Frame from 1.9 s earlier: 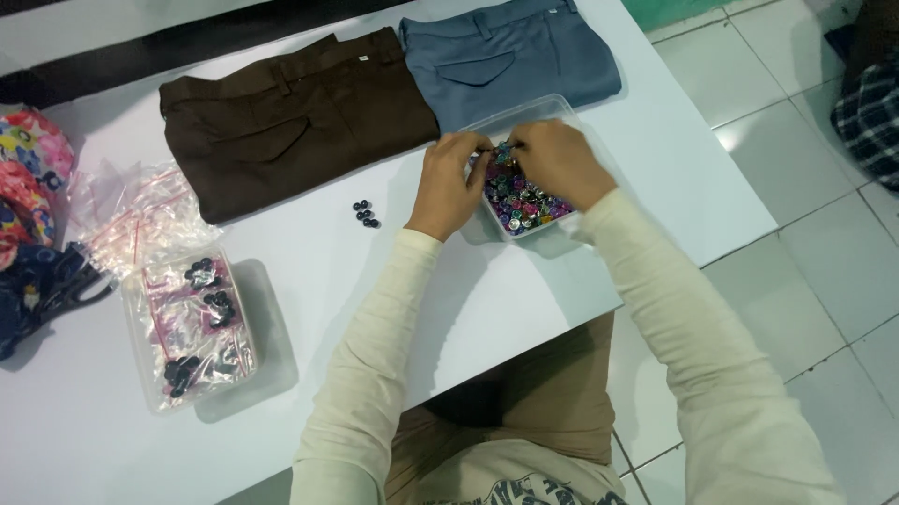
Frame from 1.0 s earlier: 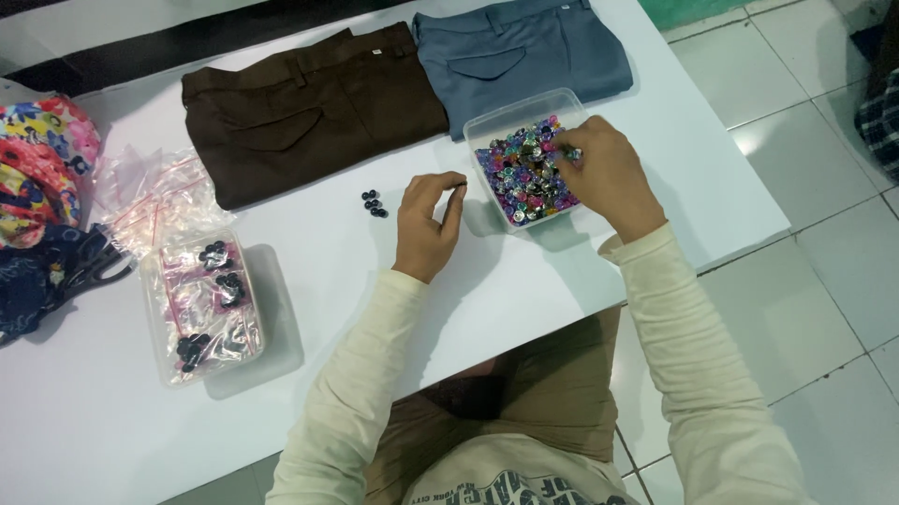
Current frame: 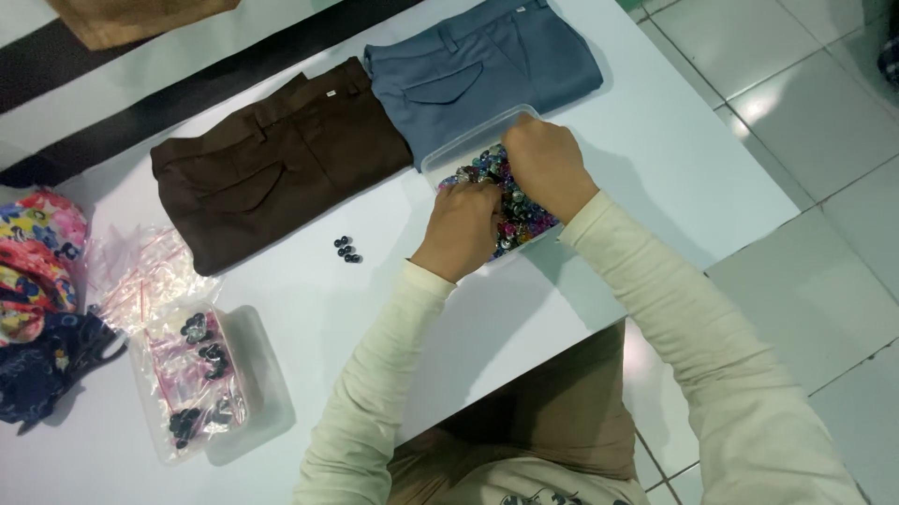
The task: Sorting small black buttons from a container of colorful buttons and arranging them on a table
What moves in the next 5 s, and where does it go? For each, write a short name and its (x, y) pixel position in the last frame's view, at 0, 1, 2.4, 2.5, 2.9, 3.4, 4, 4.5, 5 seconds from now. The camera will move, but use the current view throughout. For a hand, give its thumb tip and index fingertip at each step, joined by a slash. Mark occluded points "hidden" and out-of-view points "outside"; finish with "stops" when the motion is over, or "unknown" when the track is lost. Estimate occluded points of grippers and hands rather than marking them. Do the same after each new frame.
left hand: (487, 218)/(495, 211) (339, 288)/(336, 282) (332, 287)/(326, 259) (331, 284)/(330, 259) (331, 282)/(311, 255) (119, 330)/(110, 329) (134, 331)/(137, 327) (132, 338)/(128, 329) (124, 331)/(129, 322)
right hand: (518, 150)/(523, 152) (363, 285)/(355, 280) (359, 266)/(339, 252) (358, 267)/(339, 255) (352, 265)/(332, 237) (359, 268)/(349, 251) (361, 273)/(353, 257) stops

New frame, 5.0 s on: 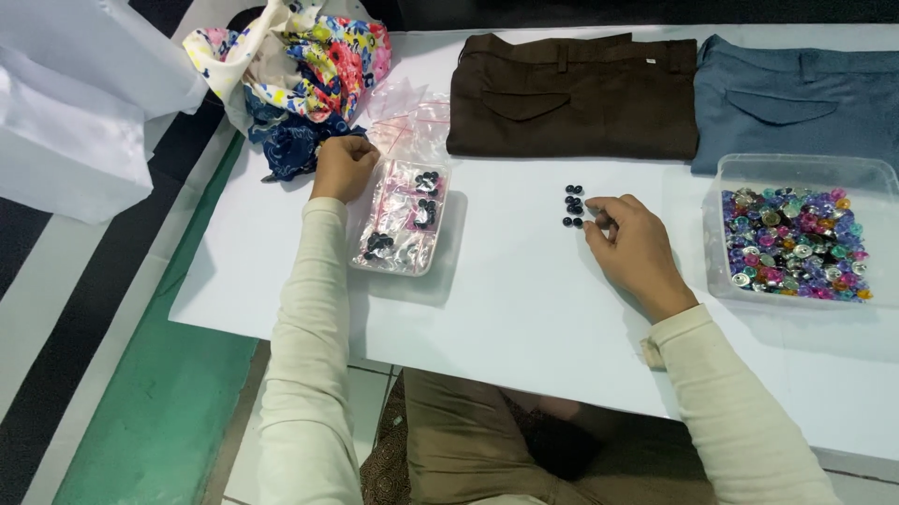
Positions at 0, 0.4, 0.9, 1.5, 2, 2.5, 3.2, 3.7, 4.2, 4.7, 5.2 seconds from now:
small clear zip bag: hidden (364, 122) (377, 105) (380, 89) (587, 194) (583, 199) (577, 205) (569, 220) (540, 186) (542, 186) (552, 194)
small black button: (567, 222) (567, 222) (567, 222) (567, 222) (567, 222) (567, 222) (567, 222) (567, 222) (567, 222) (569, 219) (598, 186)
left hand: (372, 155)/(378, 151) (351, 125)/(354, 120) (365, 115)/(362, 103) (354, 91)/(366, 86) (573, 185)/(585, 189) (576, 223)/(587, 164) (586, 227)/(587, 173) (587, 232)/(593, 191) (559, 190)/(551, 156) (562, 197)/(552, 159) (568, 208)/(561, 165)
right hand: (591, 226)/(589, 209) (592, 226)/(591, 209) (592, 228)/(591, 209) (597, 223)/(597, 205) (598, 212)/(599, 205) (588, 212)/(585, 215) (596, 204)/(584, 212) (592, 206)/(586, 217) (576, 224)/(572, 207) (574, 225)/(572, 219) (599, 189)/(600, 186)

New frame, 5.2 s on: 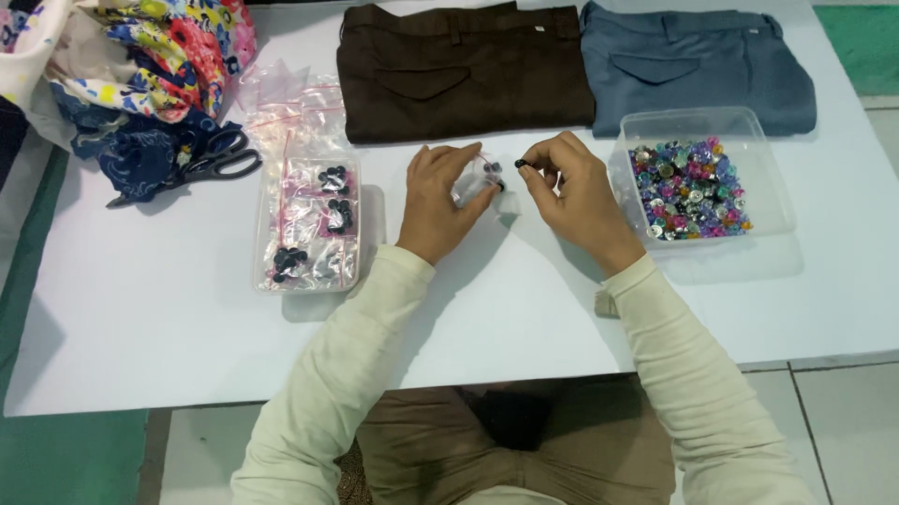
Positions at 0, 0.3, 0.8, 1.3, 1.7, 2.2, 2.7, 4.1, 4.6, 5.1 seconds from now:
small clear zip bag: (476, 178) (473, 181) (470, 172) (451, 155) (457, 163) (473, 177) (463, 160) (475, 176) (456, 160) (472, 175)
small black button: (520, 164) (489, 165) hidden hidden hidden hidden hidden hidden hidden hidden
left hand: (495, 191)/(481, 146) (497, 190)/(483, 146) (494, 176)/(475, 140) (473, 154)/(450, 122) (481, 161)/(459, 129) (498, 181)/(483, 141) (487, 163)/(467, 129) (499, 182)/(483, 143) (478, 159)/(456, 123) (496, 180)/(481, 140)
right hand: (526, 168)/(526, 164) (498, 168)/(493, 164) (505, 136)/(496, 134) (499, 172)/(511, 155) (502, 182)/(506, 176) (512, 152)/(517, 147) (521, 135)/(509, 126) (497, 148)/(484, 133) (493, 174)/(486, 181) (506, 152)/(493, 139)

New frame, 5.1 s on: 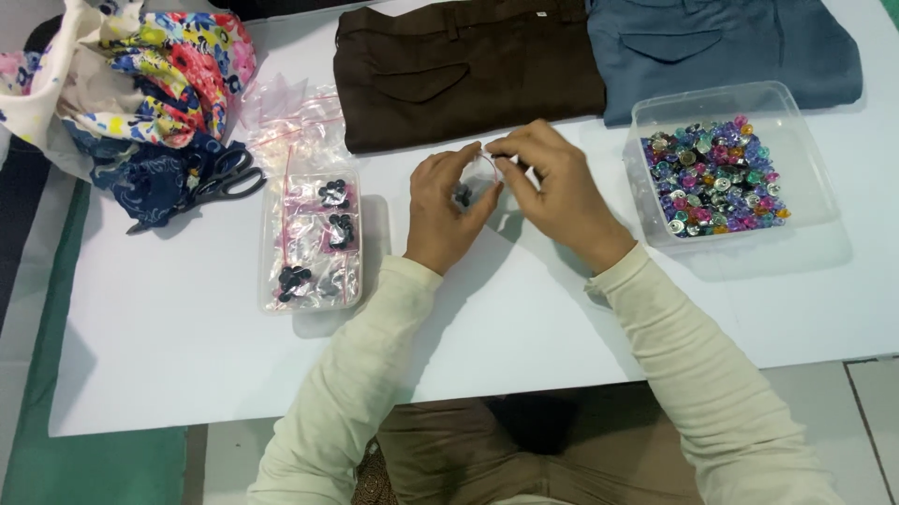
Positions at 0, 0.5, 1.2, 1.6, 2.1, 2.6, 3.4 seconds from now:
small clear zip bag: (472, 184) (487, 197) (521, 200) (501, 188) (504, 198) (504, 200) (498, 241)
left hand: (498, 187)/(478, 146) (508, 193)/(505, 141) (502, 199)/(490, 209) (487, 196)/(474, 201) (478, 194)/(469, 201) (479, 198)/(471, 201) (493, 209)/(497, 201)
right hand: (501, 161)/(486, 149) (511, 192)/(509, 189) (524, 183)/(512, 158) (530, 199)/(522, 195) (530, 188)/(528, 181) (514, 205)/(520, 199) (497, 219)/(508, 214)

